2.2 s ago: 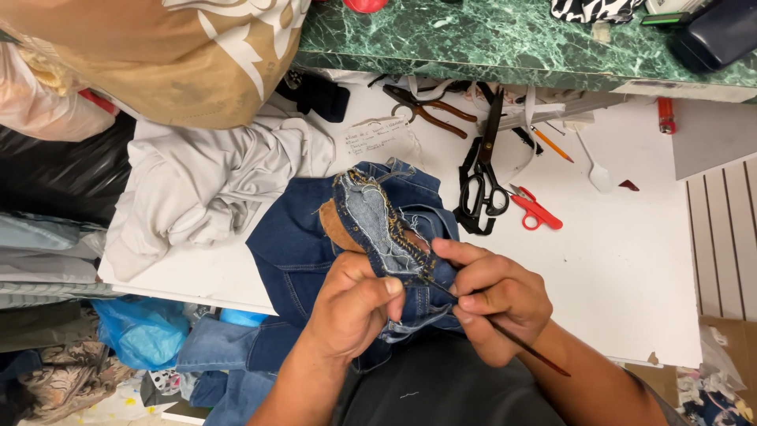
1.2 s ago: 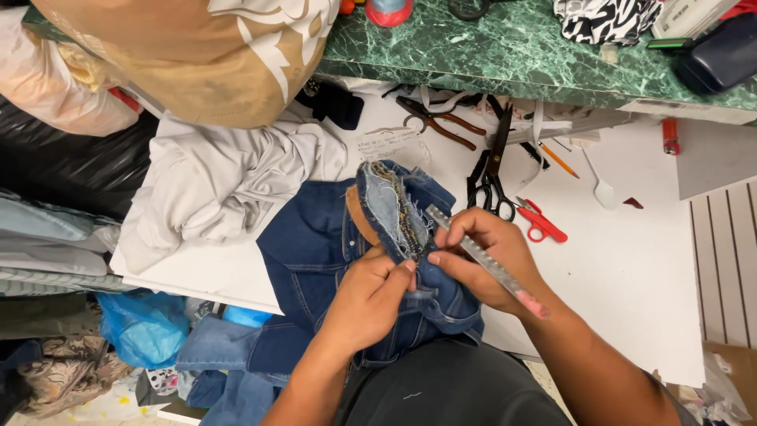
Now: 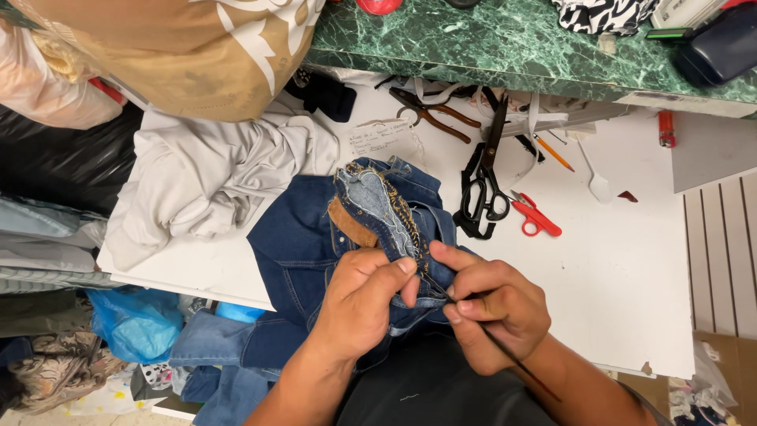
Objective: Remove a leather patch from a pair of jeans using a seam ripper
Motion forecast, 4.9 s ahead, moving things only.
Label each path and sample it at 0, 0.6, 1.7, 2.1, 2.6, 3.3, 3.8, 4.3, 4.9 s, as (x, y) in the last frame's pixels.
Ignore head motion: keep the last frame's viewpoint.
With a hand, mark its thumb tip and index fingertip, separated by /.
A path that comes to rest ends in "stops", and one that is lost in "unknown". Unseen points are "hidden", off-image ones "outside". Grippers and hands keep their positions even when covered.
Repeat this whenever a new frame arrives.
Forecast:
dark blue jeans with leather patch: (349, 252) (354, 253) (353, 249) (351, 250) (350, 252) (350, 252) (356, 264) (389, 295) (373, 265)
long metal blade with red end: (491, 336) (509, 334) (507, 332) (474, 327) (497, 320) (484, 316) (479, 252) (547, 326) (523, 282)
left hand: (410, 261)/(410, 307) (417, 260)/(422, 302) (405, 283)/(415, 320) (399, 283)/(414, 318) (388, 274)/(401, 310) (385, 270)/(395, 304) (442, 338)/(466, 287) (410, 217)/(414, 206) (474, 273)/(467, 231)
right hand: (454, 307)/(467, 317) (464, 295)/(473, 282) (468, 304)/(477, 301) (442, 290)/(452, 291) (465, 294)/(474, 290) (450, 300)/(459, 305) (418, 262)/(438, 226) (465, 323)/(482, 309) (477, 267)/(498, 262)

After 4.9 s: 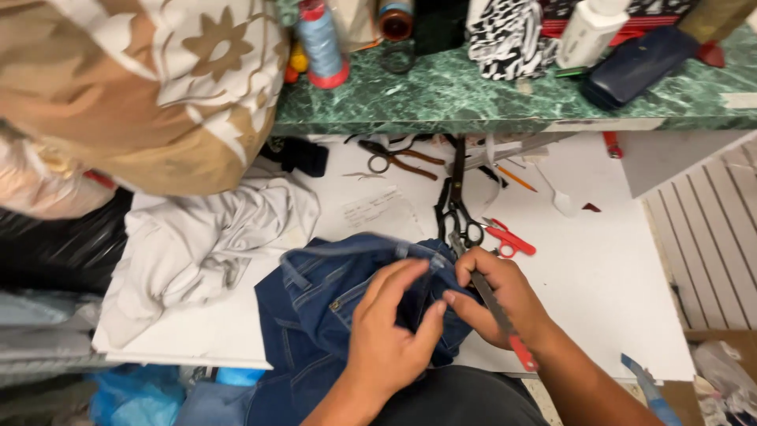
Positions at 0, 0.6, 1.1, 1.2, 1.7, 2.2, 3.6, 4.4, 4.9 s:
dark blue jeans with leather patch: (349, 308) (367, 314) (348, 307) (346, 304) (327, 303) (339, 303) stops
long metal blade with red end: (492, 303) (466, 289) (433, 277) (497, 278) (515, 371) (513, 377) (519, 386) (514, 375) (513, 378)
left hand: (438, 301)/(426, 264) (402, 288)/(393, 276) (398, 313)/(398, 327) (373, 306)/(391, 312) (402, 320)/(421, 315) (422, 330)/(442, 328) (439, 350)/(452, 342) (430, 335)/(439, 336) (440, 348)/(457, 349)
right hand: (448, 295)/(467, 288) (432, 285)/(438, 274) (405, 275)/(396, 248) (457, 246)/(442, 252) (496, 359)/(471, 345) (482, 347)/(495, 346) (498, 362)/(511, 362) (500, 365)/(511, 364) (490, 357)/(497, 356)

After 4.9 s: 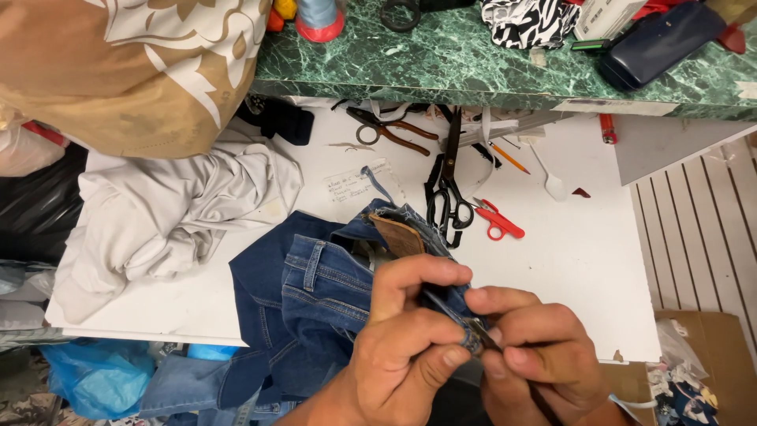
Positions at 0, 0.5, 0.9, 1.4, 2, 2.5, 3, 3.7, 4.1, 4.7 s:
dark blue jeans with leather patch: (341, 290) (341, 291) (336, 289) (334, 289) (340, 287) (333, 289) (342, 281) (347, 283) (322, 288) (340, 298)
long metal blade with red end: (526, 381) (524, 387) (522, 397) (518, 390) (584, 334) (462, 297) (579, 264) (461, 274) (458, 288) (473, 257)
left hand: (453, 350)/(467, 347) (456, 372)/(465, 366) (455, 371)/(460, 366) (459, 378)/(471, 369) (422, 333)/(446, 327) (383, 330)/(372, 294) (435, 263)/(436, 239) (360, 265)/(361, 260) (429, 306)/(392, 266) (364, 299)/(368, 298)
right hand: (499, 355)/(512, 357) (511, 375)/(523, 385) (517, 399)/(541, 408) (500, 381)/(518, 390) (564, 300)/(552, 286) (412, 296)/(423, 281) (507, 235)/(539, 218) (400, 278)/(423, 252) (396, 301)/(413, 271) (438, 260)/(430, 243)

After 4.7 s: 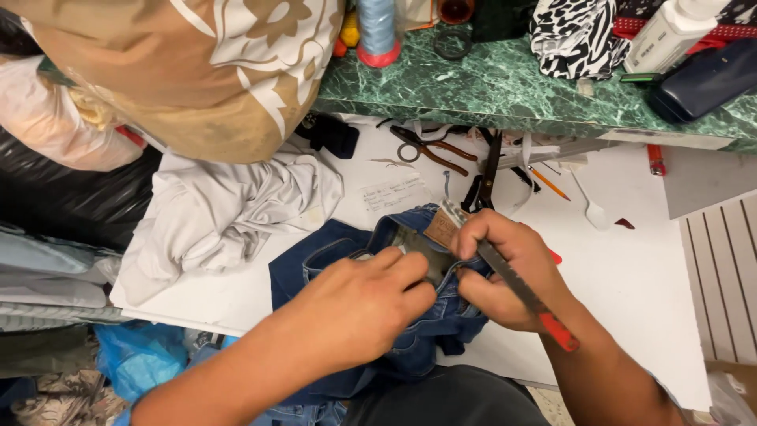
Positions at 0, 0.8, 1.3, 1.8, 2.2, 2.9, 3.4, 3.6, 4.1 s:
dark blue jeans with leather patch: (378, 302) (376, 290) (388, 294) (393, 280) (406, 285) (410, 286) (403, 287) (404, 287) (414, 287)
long metal blade with red end: (509, 275) (504, 275) (515, 233) (652, 330) (603, 383) (609, 405) (608, 398) (597, 394) (601, 415)
left hand: (401, 305)/(405, 304) (411, 323)/(404, 319) (466, 328)/(472, 331) (498, 302)/(506, 293) (523, 312)/(523, 318) (548, 360)/(554, 362) (537, 350)/(542, 366) (534, 353)/(556, 359) (541, 380)/(547, 375)
right hand: (474, 275)/(468, 258) (439, 282)/(456, 262) (461, 220)/(491, 223) (570, 272)/(550, 260) (585, 364)/(579, 354) (591, 393)/(622, 410) (603, 393)/(621, 400) (592, 393)/(610, 399) (588, 424)/outside

